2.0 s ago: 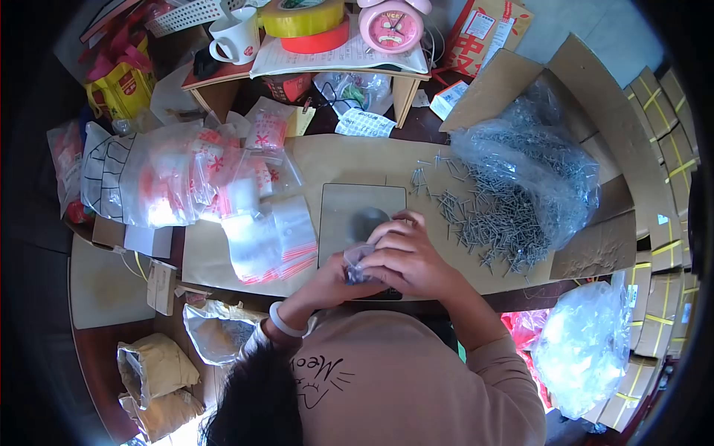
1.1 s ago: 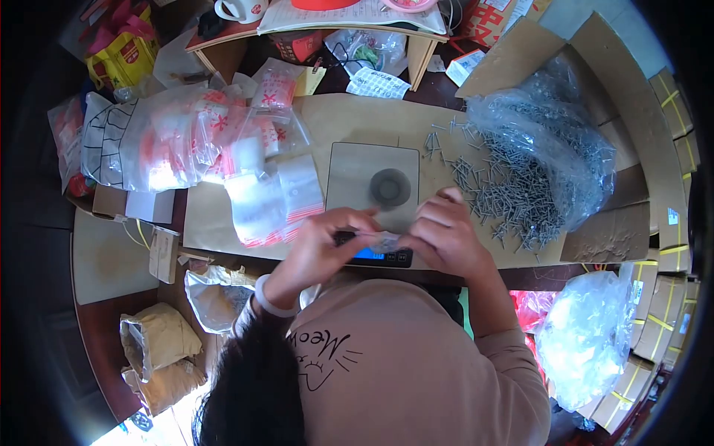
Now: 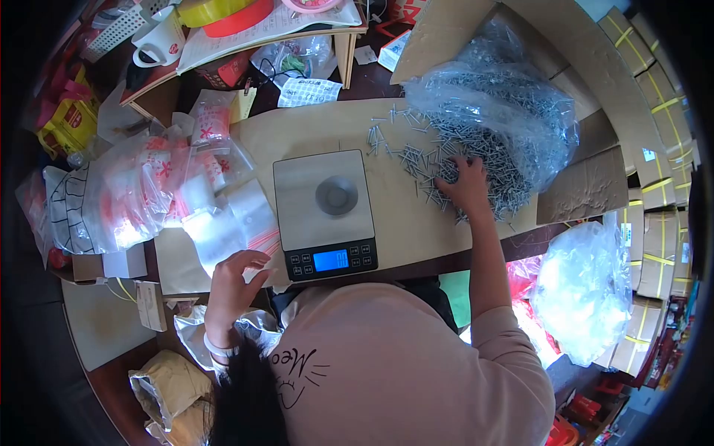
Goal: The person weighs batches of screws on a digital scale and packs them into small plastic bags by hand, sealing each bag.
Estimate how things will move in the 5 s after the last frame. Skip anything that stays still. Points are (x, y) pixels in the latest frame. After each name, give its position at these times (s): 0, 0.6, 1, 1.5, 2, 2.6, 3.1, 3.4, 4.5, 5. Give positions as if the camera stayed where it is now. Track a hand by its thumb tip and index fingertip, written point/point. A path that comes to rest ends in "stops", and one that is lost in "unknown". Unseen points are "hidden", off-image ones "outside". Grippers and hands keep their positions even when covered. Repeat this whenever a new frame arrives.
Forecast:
small clear zip bag: hidden hidden hidden hidden hidden hidden (261, 251) (277, 254) (278, 230) (309, 231)
bunch of silver screws: hidden (447, 154) (397, 149) (334, 196) stops
left hand: (267, 273)/(265, 261) (277, 273)/(274, 261) (283, 273)/(279, 262) (278, 255)/(276, 247) (263, 231)/(263, 221) (233, 232)/(239, 216) (255, 246)/(246, 251) (276, 245)/(266, 243) (272, 240)/(262, 241) (311, 244)/(308, 239)
right hand: (440, 181)/(454, 159) (438, 165)/(437, 152) (386, 165)/(380, 153) (366, 167)/(364, 157) (421, 179)/(428, 161) (438, 166)/(436, 154) (368, 181)/(369, 170) (363, 183)/(361, 177) (396, 170)/(401, 148) (338, 218)/(333, 170)

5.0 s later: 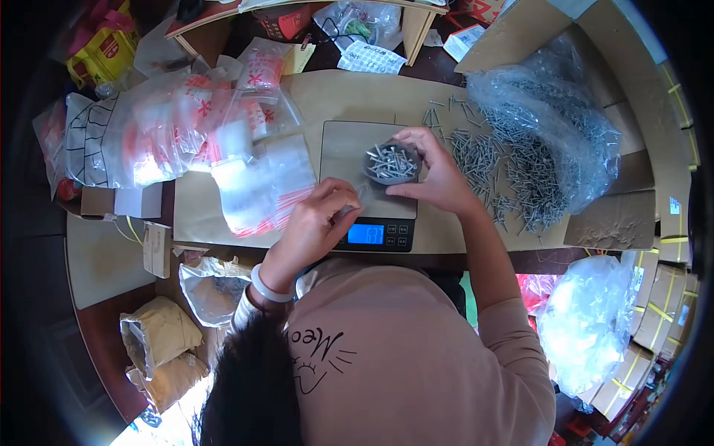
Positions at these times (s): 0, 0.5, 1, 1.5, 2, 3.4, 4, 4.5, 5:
small clear zip bag: (357, 198) (378, 186) (353, 174) (352, 210) (377, 214) hidden hidden hidden hidden
bunch of silver screws: (389, 163) (379, 179) (352, 185) (350, 213) (379, 216) hidden hidden hidden hidden
bunch of silver screws: hidden hidden hidden hidden hidden (405, 153) (379, 171) stops
left hand: (356, 213)/(355, 207) (380, 192)/(384, 184) (344, 180)/(343, 176) (360, 214)/(365, 200) (345, 216)/(344, 211) outside (278, 346)/(300, 357) (300, 172)/(294, 170) (372, 172)/(368, 158)
right hand: (391, 191)/(395, 141) (401, 181)/(372, 158) (385, 181)/(397, 134) (382, 207)/(392, 208) (393, 215)/(413, 207) (403, 157)/(399, 147) (455, 182)/(451, 170) (474, 183)/(475, 175) (414, 173)/(417, 148)

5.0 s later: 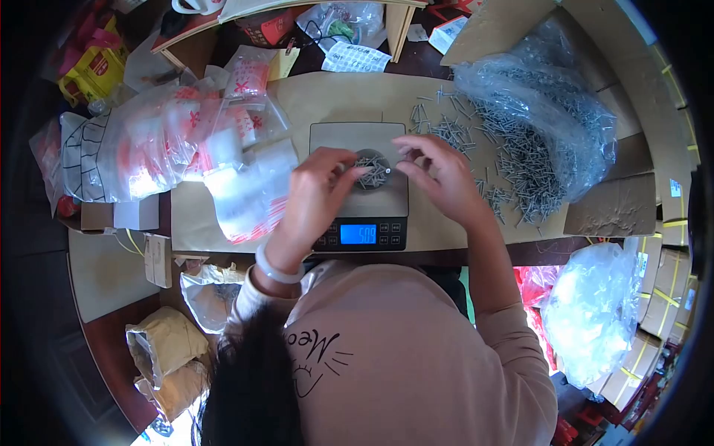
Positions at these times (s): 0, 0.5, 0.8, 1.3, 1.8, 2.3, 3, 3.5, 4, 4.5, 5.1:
small clear zip bag: hidden hidden hidden hidden (276, 202) (380, 213) (298, 228) (304, 228) (343, 259) (394, 288) (346, 225)
small pinch of silver screws: hidden (458, 173) (466, 150) (399, 150) hidden hidden hidden hidden hidden hidden hidden
left hand: (357, 172)/(352, 158) (284, 203)/(283, 197) (288, 201)/(288, 192) (282, 203)/(282, 198) (265, 200)/(267, 191) (366, 213)/(351, 213) (293, 212)/(272, 234) (296, 215)/(278, 231) (348, 245)/(347, 241) (414, 272)/(422, 248) (358, 232)/(353, 210)
right hand: (400, 170)/(401, 145) (453, 182)/(459, 164) (458, 155)/(461, 143) (398, 163)/(390, 145) (452, 157)/(440, 158) (380, 173)/(384, 178) (362, 170)/(372, 157) (377, 161)/(381, 156) (437, 191)/(442, 162) (418, 290)/(418, 274) (445, 238)/(438, 217)

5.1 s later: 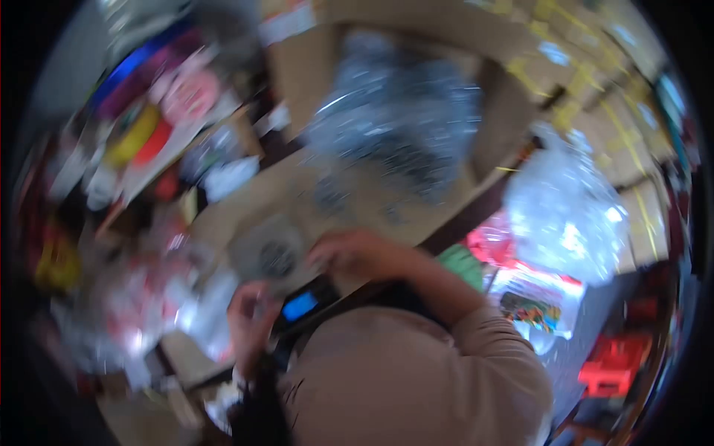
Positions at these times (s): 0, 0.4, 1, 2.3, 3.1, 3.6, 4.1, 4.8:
small gray cup: (276, 259) (276, 259) (252, 274) (269, 262) stops
small clear zip bag: (266, 303) (232, 318) (256, 281) (264, 299) (260, 304) hidden hidden hidden
bunch of silver screws: (276, 259) (276, 259) (252, 278) (266, 301) (263, 305) hidden hidden hidden
bunch of silver screws: hidden hidden hidden hidden hidden (320, 205) (326, 190) (268, 262)
left hand: (276, 304)/(265, 291) (242, 309)/(227, 302) (278, 272)/(260, 256) (284, 295)/(275, 284) (245, 318)/(245, 313) (229, 369)/(224, 363) (237, 309)/(236, 302) (210, 311)/(209, 297)
right hand: (332, 273)/(311, 263) (285, 271)/(267, 232) (265, 275)/(237, 273) (273, 284)/(275, 278) (284, 299)/(279, 287) (329, 221)/(311, 201) (328, 198)/(318, 193) (296, 225)/(295, 219)

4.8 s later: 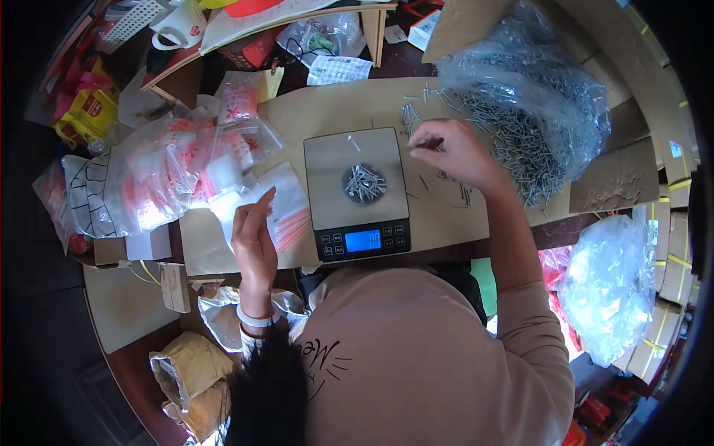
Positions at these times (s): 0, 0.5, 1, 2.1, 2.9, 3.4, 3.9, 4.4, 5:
small gray cup: (364, 184) (364, 184) (364, 184) (364, 184) (373, 178) (363, 183) (393, 146) (366, 154) (334, 175)
small clear zip bag: hidden (284, 234) (287, 234) (351, 239) (355, 208) (355, 196) (347, 185) (306, 207) (304, 214)
bunch of silver screws: (364, 183) (364, 183) (364, 183) (364, 183) (374, 178) (354, 190) (346, 197) (311, 219) (306, 220)
left hand: (263, 213)/(269, 196) (272, 224)/(263, 229) (277, 227)/(267, 225) (339, 241)/(322, 249) (349, 219)/(353, 212) (366, 206)/(369, 197) (346, 204)/(352, 198) (308, 214)/(304, 212) (307, 224)/(304, 220)
right hand: (416, 158)/(416, 149) (417, 193)/(421, 181) (423, 191)/(426, 185) (358, 200)/(359, 197) (375, 199)/(354, 171) (379, 190)/(343, 178) (393, 168)/(389, 124) (357, 179)/(365, 133) (370, 151)/(375, 145)

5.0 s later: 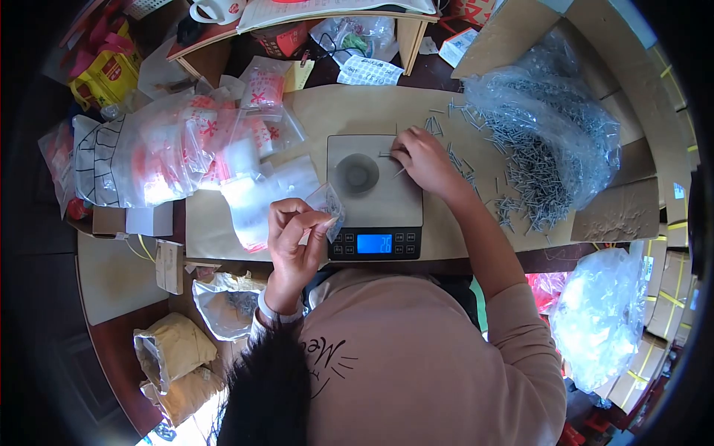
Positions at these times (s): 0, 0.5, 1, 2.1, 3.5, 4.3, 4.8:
small clear zip bag: (327, 210) (338, 220) (352, 222) (361, 248) hidden hidden hidden
bunch of silver screws: (329, 216) (341, 223) (353, 225) hidden hidden hidden hidden
few loose silver screws: (390, 157) (407, 185) (404, 193) hidden hidden hidden hidden
left hand: (329, 220)/(327, 216) (341, 233)/(337, 230) (353, 241)/(355, 237) (361, 247)/(363, 238) (286, 248)/(281, 239) (318, 222)/(321, 208) (313, 220)/(314, 209)
right hand: (393, 156)/(399, 151) (412, 187)/(417, 181) (413, 196)/(416, 190) (378, 248)/(389, 240) (497, 125)/(513, 117) (491, 129)/(508, 122) (474, 145)/(484, 128)

